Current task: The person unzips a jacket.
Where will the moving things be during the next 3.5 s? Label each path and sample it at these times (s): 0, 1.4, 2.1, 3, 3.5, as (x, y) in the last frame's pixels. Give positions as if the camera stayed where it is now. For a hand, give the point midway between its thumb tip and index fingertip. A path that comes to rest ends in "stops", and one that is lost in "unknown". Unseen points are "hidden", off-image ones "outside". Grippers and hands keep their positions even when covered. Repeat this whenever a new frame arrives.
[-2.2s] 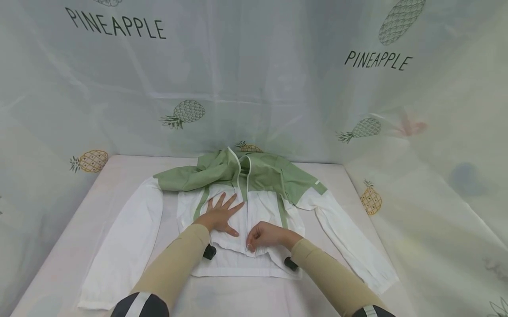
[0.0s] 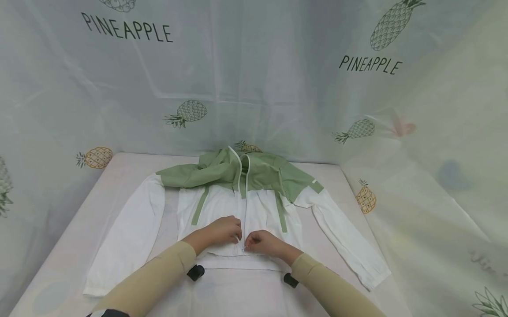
left hand: (237, 246) (241, 243) (239, 239) (236, 250) (225, 259)
right hand: (246, 253) (246, 249) (247, 257) (254, 263) (263, 266)

